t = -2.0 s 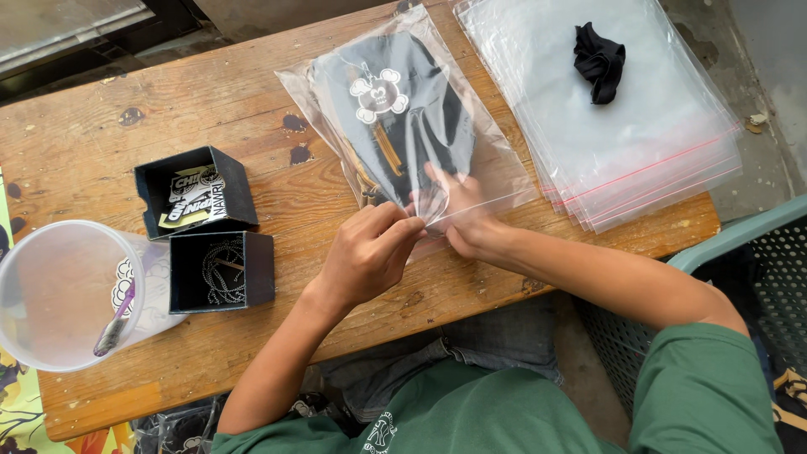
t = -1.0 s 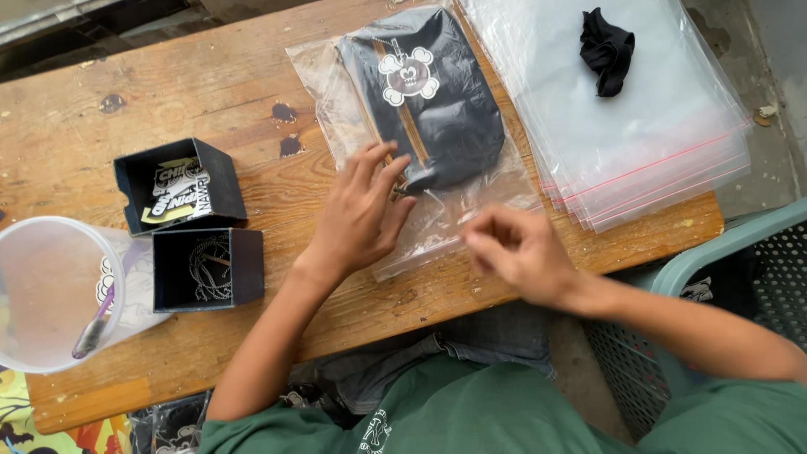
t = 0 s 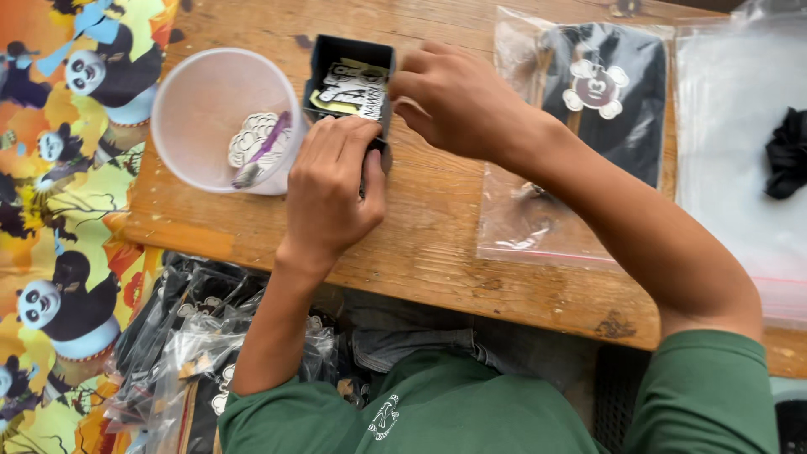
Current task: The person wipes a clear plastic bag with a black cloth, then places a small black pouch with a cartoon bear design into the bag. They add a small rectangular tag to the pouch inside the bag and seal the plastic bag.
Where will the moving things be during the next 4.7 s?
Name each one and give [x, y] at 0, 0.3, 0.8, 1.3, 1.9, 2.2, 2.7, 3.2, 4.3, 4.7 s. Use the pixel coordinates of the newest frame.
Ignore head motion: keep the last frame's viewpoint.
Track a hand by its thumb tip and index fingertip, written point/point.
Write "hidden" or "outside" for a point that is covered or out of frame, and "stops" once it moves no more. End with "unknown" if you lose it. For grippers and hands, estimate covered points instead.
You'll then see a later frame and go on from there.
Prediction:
clear plastic zip bag: [580, 141] [580, 141] [580, 141] [580, 141] [580, 141] [580, 141] [584, 134] [628, 123] [602, 138] [591, 139]
rectangular NAWRI tag: [373, 100] [378, 93] [387, 79] [397, 64] [492, 103] [648, 195] [677, 279] hidden [642, 162] [642, 162]
white rectangular paper tag: hidden hidden hidden [370, 47] [405, 148] stops
left hand: [373, 153]/[380, 129] [357, 154]/[362, 126] [362, 147]/[368, 125] [446, 154]/[457, 150] [507, 215]/[519, 207] [558, 278]/[566, 250] [545, 250]/[551, 239] [627, 226]/[617, 228] [579, 246]/[579, 241] [577, 220]/[580, 219]
right hand: [396, 107]/[395, 104] [364, 113]/[358, 123] [372, 88]/[363, 91] [390, 46]/[359, 12] [490, 76]/[492, 72] [657, 164]/[651, 152] [699, 267]/[682, 258] [630, 279]/[619, 204] [647, 283]/[653, 282] [689, 259]/[682, 260]

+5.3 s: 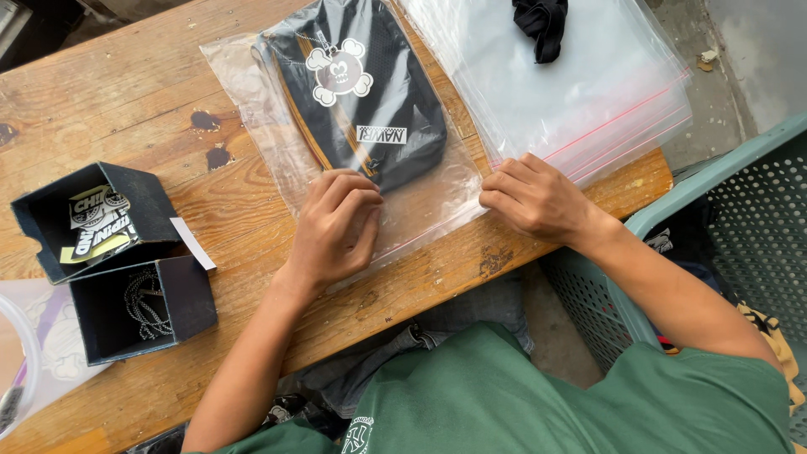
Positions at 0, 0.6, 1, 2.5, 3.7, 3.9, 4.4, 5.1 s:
right hand: [485, 193]/[481, 198] [474, 202]/[474, 205] [476, 199]/[478, 203] [463, 212]/[464, 211] [444, 219]/[448, 217] [444, 220]/[444, 220] [437, 220]/[442, 221] [427, 225]/[433, 228]

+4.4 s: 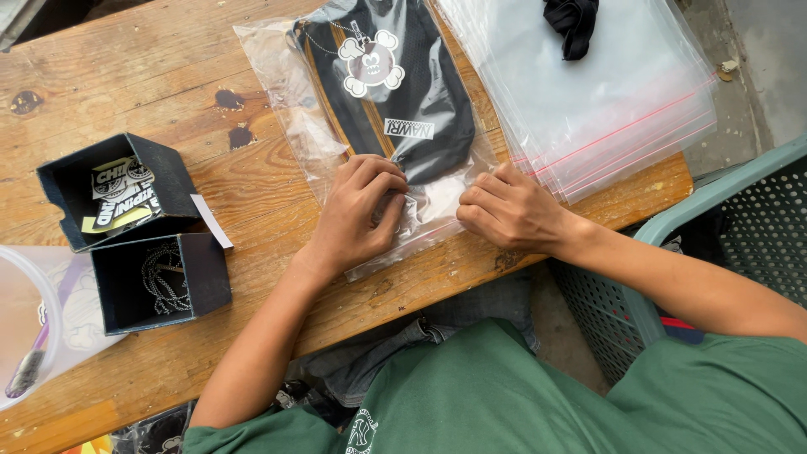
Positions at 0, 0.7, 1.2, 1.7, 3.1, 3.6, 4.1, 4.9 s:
left hand: [402, 194]/[402, 196] [400, 196]/[402, 195] [401, 195]/[401, 195] [401, 196]/[401, 196] [400, 197]/[400, 197] [399, 197]/[400, 195] [384, 186]/[388, 187] [381, 184]/[385, 186]
right hand: [458, 209]/[462, 211] [448, 214]/[453, 217] [443, 216]/[446, 222] [441, 217]/[444, 222] [417, 232]/[425, 236] [404, 239]/[415, 241] [401, 235]/[414, 238] [388, 243]/[398, 246]

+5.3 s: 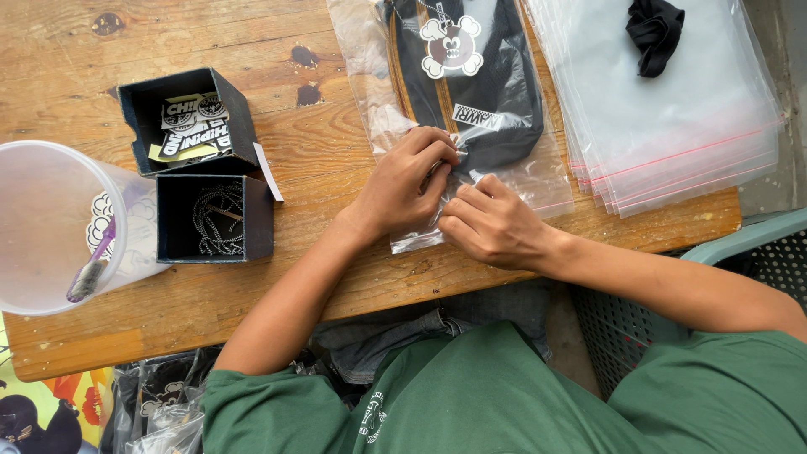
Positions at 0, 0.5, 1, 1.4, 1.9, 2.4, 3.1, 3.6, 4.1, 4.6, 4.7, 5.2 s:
clear plastic zip bag: [446, 107] [446, 108] [444, 108] [444, 109] [445, 107] [446, 130] [495, 139] [472, 166] [458, 173] [448, 173] stops
black pouch with cartoon bear design: [462, 74] [462, 74] [462, 74] [462, 74] [462, 74] [443, 111] [510, 120] [483, 140] [472, 154] [464, 154] stops
rectangular NAWRI tag: [477, 116] [477, 116] [477, 116] [477, 116] [477, 116] [452, 156] [470, 167] [485, 175] hidden hidden hidden hidden
left hand: [446, 164]/[450, 166] [446, 164]/[452, 165] [444, 163]/[450, 164] [445, 160]/[451, 163] [444, 163]/[450, 164] [422, 200]/[425, 188] [499, 195]/[516, 158] [498, 230]/[505, 214] [470, 159]/[484, 98] [455, 171]/[465, 109] [452, 174]/[462, 111] [447, 178]/[459, 114]
right hand: [440, 220]/[447, 225] [434, 227]/[439, 227] [425, 231]/[429, 230] [418, 232]/[426, 232] [408, 246]/[421, 236] [424, 28]/outside [575, 71]/[601, 70] [506, 149]/[485, 144] [467, 221]/[474, 142] [451, 235]/[455, 138] [450, 235]/[452, 141] [455, 243]/[458, 158]

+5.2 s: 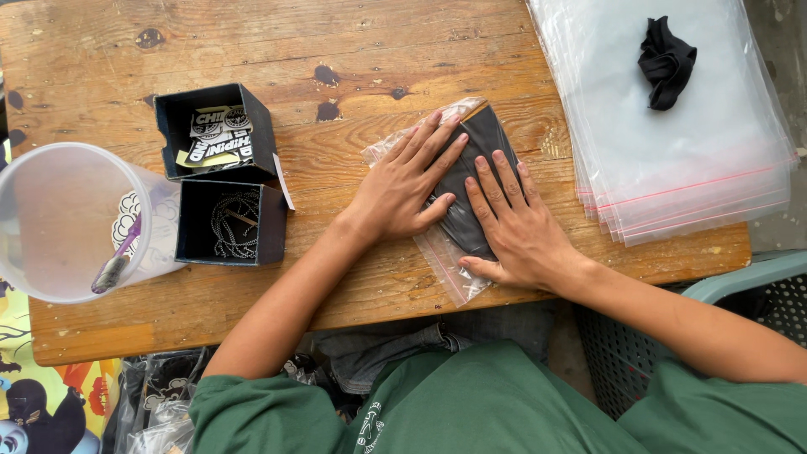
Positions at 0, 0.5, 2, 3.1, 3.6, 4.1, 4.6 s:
clear plastic zip bag: [454, 197] [453, 196] [464, 207] [464, 212] [453, 211] [508, 192] [247, 430]
black pouch with cartoon bear design: [473, 179] [467, 183] [477, 201] [476, 206] [468, 201] [534, 185] [241, 441]
rectangular NAWRI tag: hidden hidden hidden hidden hidden [468, 219] outside
left hand: [454, 198]/[468, 137] [455, 231]/[467, 211] [460, 257]/[467, 231] [458, 257]/[466, 231] [391, 222]/[375, 202] [356, 242]/[341, 225] outside
right hand: [458, 261]/[465, 179] [467, 209]/[477, 192] [373, 151]/[387, 151] [383, 172]/[397, 159] [405, 225]/[433, 118] [654, 173]/[644, 150] [331, 313]/[333, 303]

